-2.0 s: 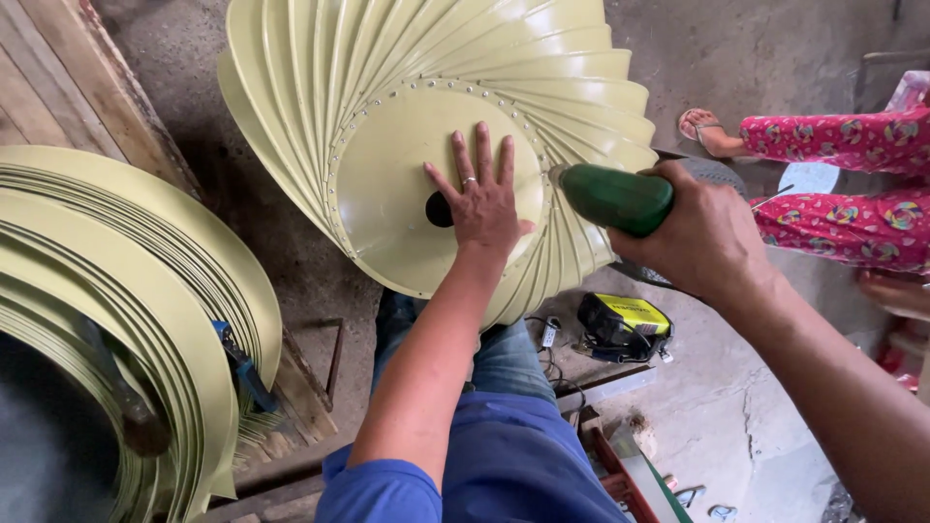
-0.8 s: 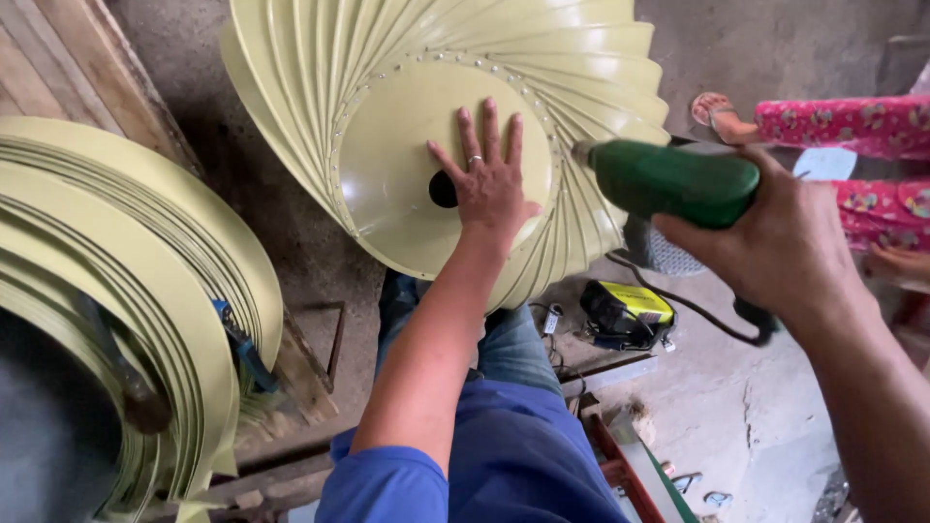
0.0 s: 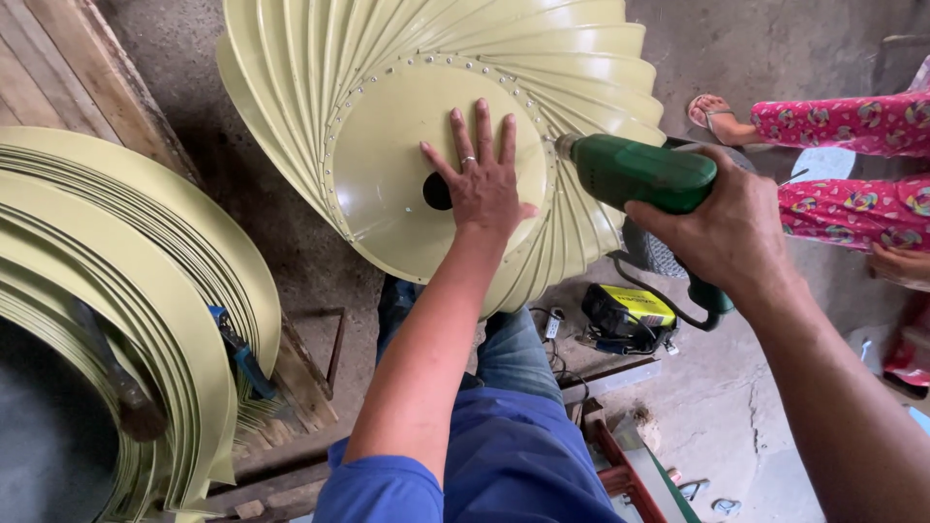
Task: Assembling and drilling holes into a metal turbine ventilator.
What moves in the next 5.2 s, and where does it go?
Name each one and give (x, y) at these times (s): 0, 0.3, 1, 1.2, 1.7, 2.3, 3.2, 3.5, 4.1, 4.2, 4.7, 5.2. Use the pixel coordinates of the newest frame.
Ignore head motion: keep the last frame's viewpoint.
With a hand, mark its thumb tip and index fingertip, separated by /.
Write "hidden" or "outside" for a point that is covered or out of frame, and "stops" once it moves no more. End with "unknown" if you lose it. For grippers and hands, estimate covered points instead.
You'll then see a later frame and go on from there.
green electric drill: (642, 174) (634, 175) (616, 142) (614, 138) (618, 122) (624, 127) (626, 129) (628, 130) (625, 130) (627, 129) (620, 128) (599, 138)
right hand: (634, 209)/(680, 157) (629, 214)/(674, 164) (616, 195)/(664, 146) (616, 199)/(658, 145) (613, 192)/(655, 142) (614, 198)/(653, 152) (610, 200)/(646, 149) (610, 203)/(646, 151) (606, 203)/(641, 149) (608, 200)/(644, 148) (603, 202)/(639, 149) (600, 204)/(630, 152)

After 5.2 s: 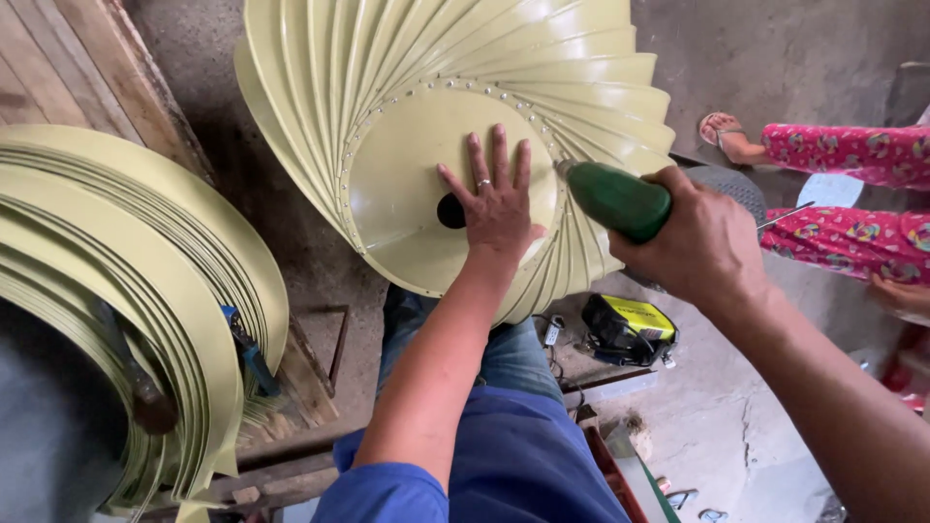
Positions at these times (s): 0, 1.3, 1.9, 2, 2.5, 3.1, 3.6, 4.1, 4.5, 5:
green electric drill: (616, 200) (763, 458) (717, 313) (711, 306) (725, 314) stops
pale green turbine ventilator: (453, 153) (453, 153) (453, 153) (453, 153) (454, 165) (457, 170) (465, 184) (472, 181) (482, 188) (498, 199)
bunch of curved metal blades: hidden hidden hidden hidden (495, 297) (505, 297) (517, 309) (521, 298) (548, 293) (556, 296)
left hand: (544, 229)/(525, 135) (722, 392)/(702, 390) (465, 344)/(440, 343) (434, 340)/(399, 332) (461, 320)/(443, 288) (455, 310)/(443, 288) (478, 320)/(462, 292) (496, 315)/(485, 306) (558, 317)/(530, 298) (456, 305)/(457, 284)
right hand: (615, 235)/(648, 184) (673, 447)/(681, 406) (667, 298)/(681, 307) (665, 291)/(682, 295) (693, 313)/(720, 313) (583, 280)/(622, 249) (568, 289)/(594, 252) (564, 287)/(595, 248) (546, 310)/(572, 266) (554, 305)/(565, 273)

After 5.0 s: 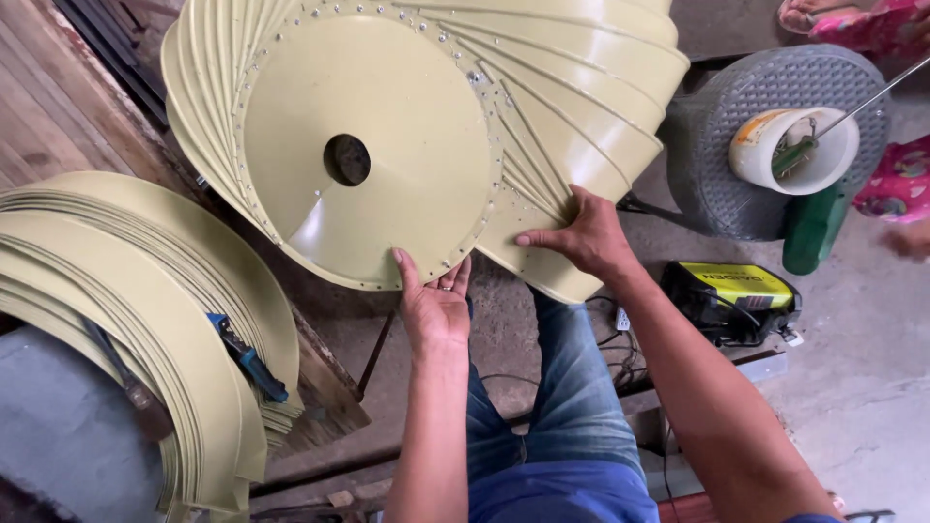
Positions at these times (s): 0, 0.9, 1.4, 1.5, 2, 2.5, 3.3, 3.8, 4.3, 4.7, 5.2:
pale green turbine ventilator: (400, 126) (396, 123) (406, 127) (403, 115) (412, 96) (422, 87) (446, 197) stops
bunch of curved metal blades: (549, 240) (537, 230) (575, 221) (583, 219) (560, 225) (547, 225) (542, 228) (543, 264) (536, 365) (416, 425) (217, 510)
left hand: (395, 256)/(420, 240) (389, 256)/(425, 243) (378, 253)/(407, 246) (373, 246)/(403, 241) (463, 232)/(442, 167) (452, 196)/(444, 152) (537, 277)/(480, 261) (537, 301)/(537, 284) (508, 425)/(533, 383) outside/(539, 491) outside
right hand: (520, 243)/(543, 206) (498, 238)/(550, 217) (578, 223)/(603, 196) (587, 224)/(606, 190) (563, 229)/(587, 202) (523, 232)/(567, 223) (548, 251)/(582, 184) (549, 300)/(585, 245) (596, 427)/(599, 373) outside/(488, 468) outside/(352, 506)

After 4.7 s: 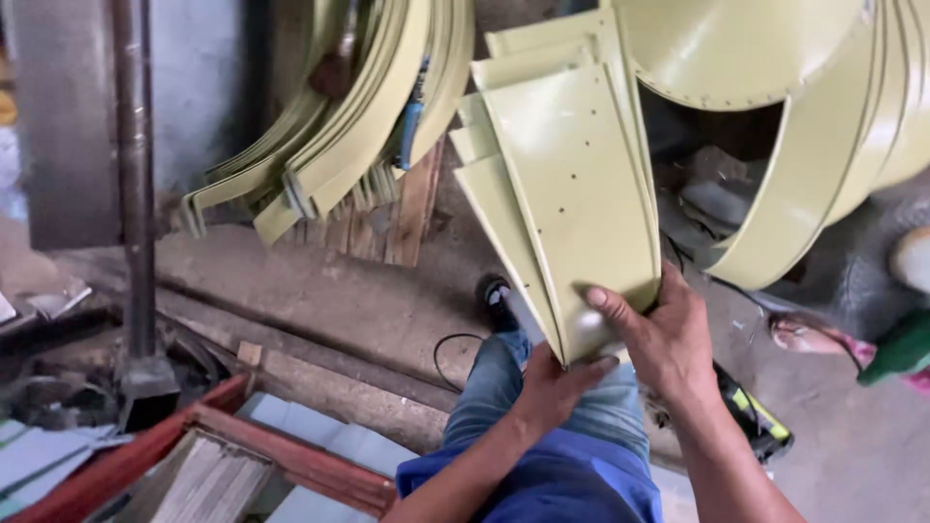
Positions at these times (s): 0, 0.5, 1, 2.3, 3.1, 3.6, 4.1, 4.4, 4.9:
pale green turbine ventilator: (777, 80) (777, 80) (777, 80) (777, 80) (811, 4) (778, 21) (802, 22) stops
bunch of curved metal blades: (559, 189) (441, 27) (528, 46) outside hidden hidden hidden hidden hidden
dark-handled paintbrush: (340, 58) (340, 58) (340, 58) hidden hidden hidden (293, 48) (290, 52) (775, 19)
left hand: (601, 365)/(595, 332) (491, 120)/(486, 116) (329, 79)/(249, 40) (358, 58)/(300, 8) (907, 3)/outside (704, 43)/(678, 51) (293, 53)/(269, 31) (302, 68)/(286, 60) (701, 12)/(708, 7)
right hand: (589, 294)/(619, 261) (484, 254)/(563, 154) (516, 17)/outside outside outside outside (823, 184)/(825, 191) (808, 119)/(816, 112) outside

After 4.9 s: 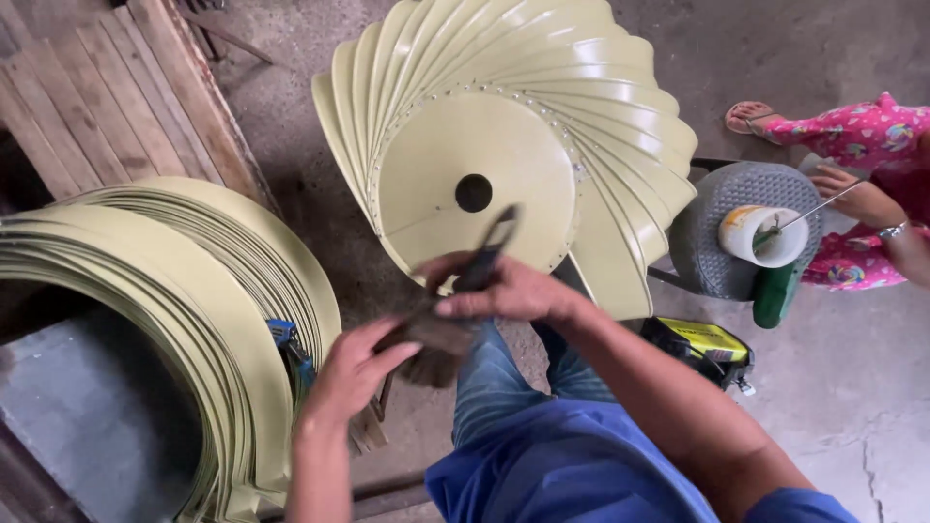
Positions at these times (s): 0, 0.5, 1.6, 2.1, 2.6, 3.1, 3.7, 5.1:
pale green turbine ventilator: (501, 160) (501, 160) (501, 160) (501, 160) (501, 160) (501, 160) (501, 160) (522, 158)
dark-handled paintbrush: (458, 302) (638, 117) (683, 172) (750, 237) (715, 337) (612, 413) (143, 455) hidden
left hand: (411, 348)/(416, 320) (569, 255)/(554, 200) (564, 264)/(548, 207) (564, 265)/(544, 209) (566, 274)/(551, 220) (576, 445)/(557, 374) (187, 450)/(133, 477) (413, 188)/(410, 223)
right hand: (450, 310)/(431, 267) (634, 106)/(638, 105) (659, 167)/(666, 152) (735, 224)/(735, 215) (711, 321)/(715, 318) (596, 396)/(586, 370) (521, 400)/(520, 388) (667, 176)/(693, 154)

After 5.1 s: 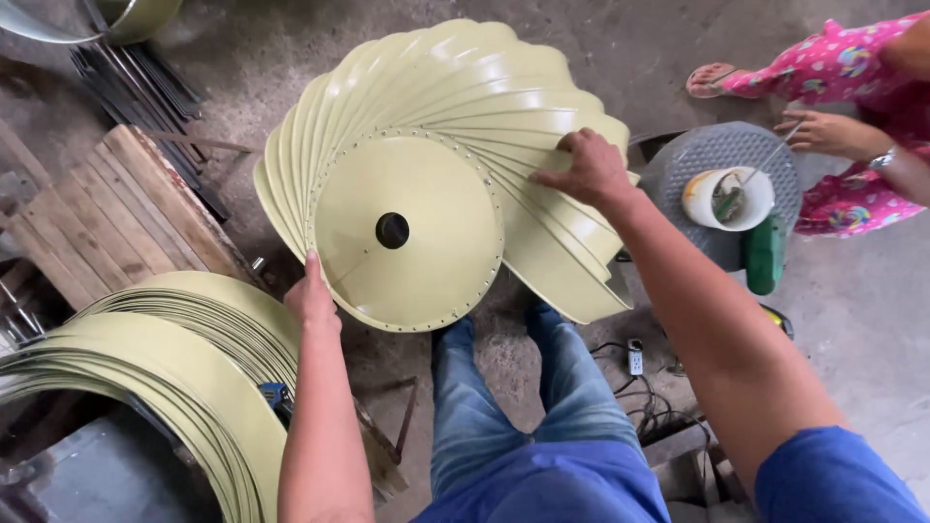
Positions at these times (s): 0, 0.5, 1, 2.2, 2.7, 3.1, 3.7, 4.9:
pale green turbine ventilator: (436, 189) (440, 183) (453, 181) (467, 200) (478, 178) stops
L-shaped metal square: outside outside outside outside outside outside outside (507, 271)
left hand: (312, 251)/(327, 281) (304, 210)/(323, 237) (321, 175)/(327, 206) (324, 207)/(306, 214) outside outside outside (483, 344)/(485, 356)
right hand: (535, 180)/(563, 150) (537, 168)/(569, 157) (547, 210)/(571, 211) (543, 279)/(574, 273) (605, 285)/(617, 290) (574, 308)/(582, 306) unknown

